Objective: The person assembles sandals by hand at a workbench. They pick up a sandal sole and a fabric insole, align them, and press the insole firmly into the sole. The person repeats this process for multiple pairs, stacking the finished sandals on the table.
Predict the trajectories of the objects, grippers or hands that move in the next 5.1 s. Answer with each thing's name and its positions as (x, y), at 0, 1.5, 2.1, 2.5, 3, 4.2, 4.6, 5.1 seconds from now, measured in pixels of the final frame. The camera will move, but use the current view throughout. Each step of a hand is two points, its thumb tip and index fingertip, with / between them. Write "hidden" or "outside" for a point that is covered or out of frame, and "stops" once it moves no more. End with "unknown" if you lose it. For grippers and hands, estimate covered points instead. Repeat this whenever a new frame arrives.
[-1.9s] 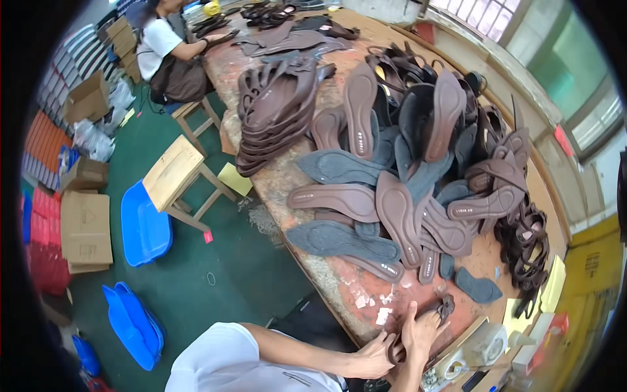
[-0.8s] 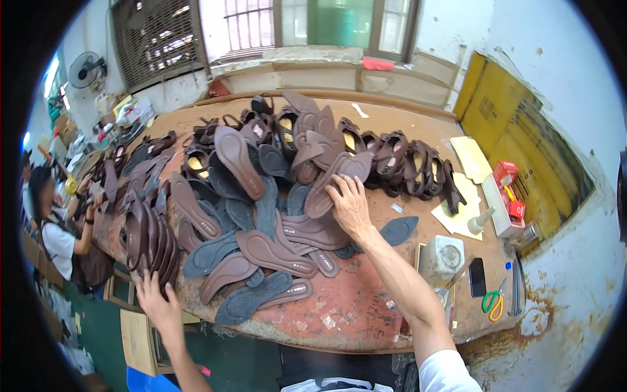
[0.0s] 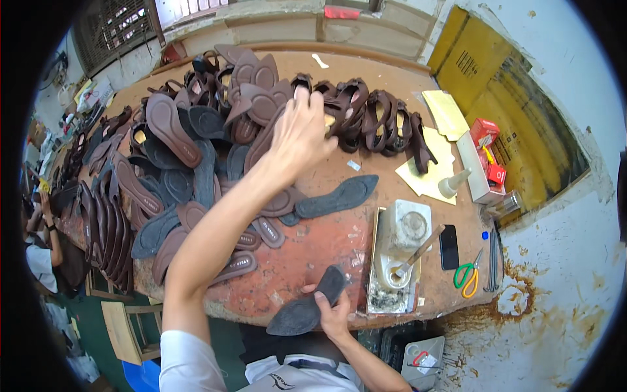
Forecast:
stack of brown sandals: (108, 233) (108, 233) (108, 233) (108, 233) (108, 233) (108, 233) (97, 231) (94, 198)
brown slingback sandal: (302, 93) (255, 300) (283, 287) (293, 273) (289, 263) (49, 220) (72, 227) (78, 188)
brown insole with grey backing: (308, 304) (269, 308) (290, 302) (302, 287) hidden (57, 224) (81, 232) hidden
left hand: (331, 136)/(317, 104) (257, 314)/(238, 296) (296, 344)/(292, 324) (329, 337)/(324, 320) (331, 336)/(324, 314) (86, 244)/(78, 238) (123, 262)/(99, 249) (111, 223)/(90, 215)
right hand: (314, 294)/(317, 285) (288, 328)/(284, 304) (308, 294)/(313, 282) (289, 328)/(306, 287) (268, 304)/(298, 265) (304, 277)/(310, 257) (301, 285)/(307, 264) (300, 286)/(305, 267)

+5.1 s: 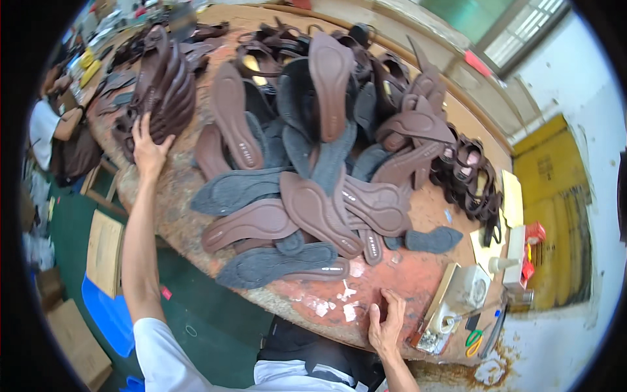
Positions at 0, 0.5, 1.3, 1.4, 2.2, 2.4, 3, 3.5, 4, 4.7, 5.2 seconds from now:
stack of brown sandals: (165, 96) (165, 110) stops
brown slingback sandal: hidden hidden hidden hidden (377, 327) (367, 326) (369, 326) (368, 329) (375, 329) (392, 305) (396, 299)
brown insole with grey backing: (376, 205) (376, 206) (410, 314) (403, 323) (432, 334) (394, 332) (362, 326) (362, 328) (373, 327) (384, 314) (356, 292)
left hand: (169, 135)/(147, 112) (187, 155)/(171, 129) (404, 250)/(410, 210) (446, 217)/(451, 181) (328, 336)/(342, 325) (325, 329)/(328, 308) (329, 321)/(320, 302) (329, 325)/(323, 300) (343, 342)/(348, 328) (367, 359)/(364, 349) (374, 355)/(373, 346)
right hand: (373, 306)/(384, 291) (366, 228)/(377, 205) (393, 329)/(397, 304) (391, 334)/(400, 309) (418, 361)/(435, 348) (406, 349)/(411, 340) (377, 338)/(376, 332) (373, 340)/(384, 324) (380, 327)/(399, 313) (354, 339)/(392, 309) (361, 320)/(393, 297)

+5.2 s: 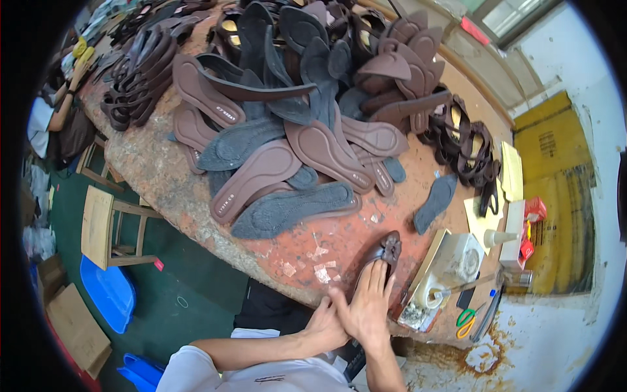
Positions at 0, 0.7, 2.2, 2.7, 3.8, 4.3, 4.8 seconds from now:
brown slingback sandal: (377, 265) (237, 154) (171, 146) stops
brown slingback sandal: hidden hidden (491, 198) (338, 282) (327, 277) (360, 264) (371, 256)
brown insole with grey backing: (328, 250) (228, 165) (172, 148) stops
brown insole with grey backing: hidden hidden (403, 320) (373, 292) (325, 276) (349, 275) (367, 265)
left hand: (354, 327)/(353, 318) (212, 232)/(209, 208) (463, 210)/(475, 191) (289, 293)/(284, 281) (292, 282)/(285, 262) (329, 328)/(335, 307) (340, 321)/(340, 311)
right hand: (336, 286)/(374, 263) (245, 255)/(236, 209) (364, 339)/(375, 320) (364, 310)/(372, 299) (343, 293)/(369, 272) (348, 287)/(356, 273) (324, 302)/(361, 269)

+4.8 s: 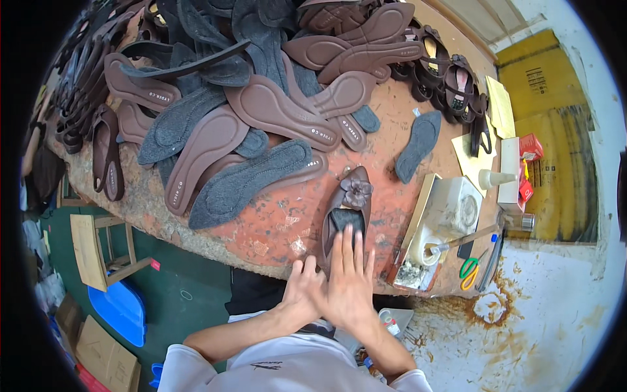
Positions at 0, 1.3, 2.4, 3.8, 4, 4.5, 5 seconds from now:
brown slingback sandal: (348, 216) (40, 129) (93, 144) stops
brown slingback sandal: hidden hidden hidden (370, 196) (334, 208) (315, 254) (310, 258)
brown slingback sandal: hidden hidden hidden (365, 144) (346, 160) stops
brown slingback sandal: hidden hidden hidden (349, 107) (326, 120) stops
brown insole with grey backing: (345, 227) (44, 144) (91, 148) stops
brown insole with grey backing: (341, 95) (342, 92) (349, 252) (307, 298) (328, 299) (350, 260) (306, 260)
left hand: (332, 289)/(330, 278) (91, 162)/(82, 154) (371, 150)/(383, 128) (317, 199)/(341, 170) (289, 246)/(296, 214) (267, 272)/(256, 253) (248, 252)/(241, 237)
right hand: (307, 274)/(342, 230) (349, 114)/(344, 86) (367, 247)/(361, 253) (311, 320)/(332, 303) (339, 323)/(352, 309) (353, 280)/(352, 269) (323, 274)/(317, 262)

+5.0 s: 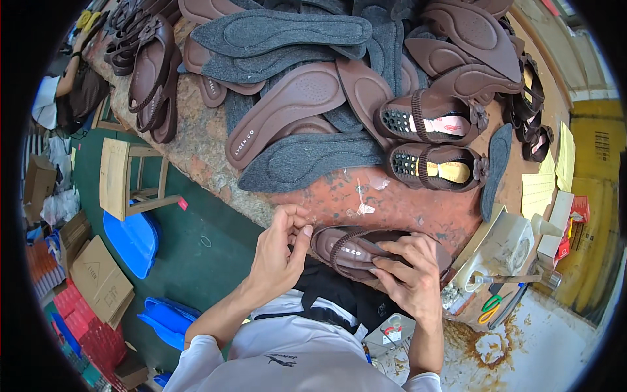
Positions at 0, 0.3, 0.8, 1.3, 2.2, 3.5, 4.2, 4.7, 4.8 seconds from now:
brown slingback sandal: (372, 255) (375, 253) (373, 253) (408, 240) (415, 229) (155, 64) (140, 59) stops
brown slingback sandal: (436, 167) (436, 167) (436, 167) (436, 167) (436, 167) (436, 167) (448, 163) (369, 264) (369, 263)
brown insole with grey backing: (362, 254) (361, 250) (372, 252) (392, 257) hidden (153, 72) (137, 63) stops
brown insole with grey backing: (472, 82) (472, 82) (472, 82) (472, 82) (472, 82) (472, 82) (513, 78) (439, 277) (407, 277)
left hand: (307, 229)/(303, 211) (316, 235)/(307, 212) (323, 241)/(316, 214) (362, 300)/(370, 283) (378, 295)/(378, 279) (183, 129)/(160, 102) (415, 185)/(434, 167) (327, 272)/(330, 256) (312, 259)/(301, 231)
right hand: (376, 273)/(377, 261) (372, 270)/(374, 258) (387, 265)/(421, 242) (382, 253)/(402, 243) (372, 231)/(415, 218) (324, 60)/(369, 29) (525, 88)/(526, 92) (433, 312)/(460, 297) (413, 303)/(430, 290)

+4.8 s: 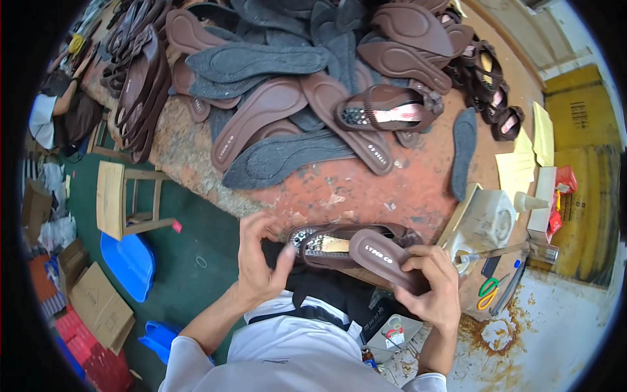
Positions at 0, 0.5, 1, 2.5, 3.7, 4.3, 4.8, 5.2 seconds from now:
brown slingback sandal: (348, 246) (353, 246) (352, 247) (396, 208) (144, 69) (133, 73) stops
brown slingback sandal: (387, 111) (387, 111) (387, 111) (387, 111) (387, 111) (402, 111) (385, 150) (354, 247)
brown insole with grey backing: (390, 261) (340, 247) (337, 246) hidden (142, 74) (130, 77) stops
brown insole with grey backing: (404, 62) (404, 62) (404, 62) (404, 62) (395, 62) (392, 222) (388, 262) (394, 267)
left hand: (294, 247)/(281, 219) (292, 231)/(282, 214) (309, 241)/(290, 214) (367, 286)/(363, 271) (138, 102)/(138, 94) (367, 136)/(381, 79) (350, 189)/(356, 129) (314, 257)/(317, 206)
right hand: (398, 284)/(411, 267) (352, 262)/(351, 252) (349, 263)/(355, 245) (348, 228)/(392, 205) (402, 69)/(411, 55) (407, 224)/(424, 222) (376, 273)/(372, 258) (401, 289)/(416, 276)

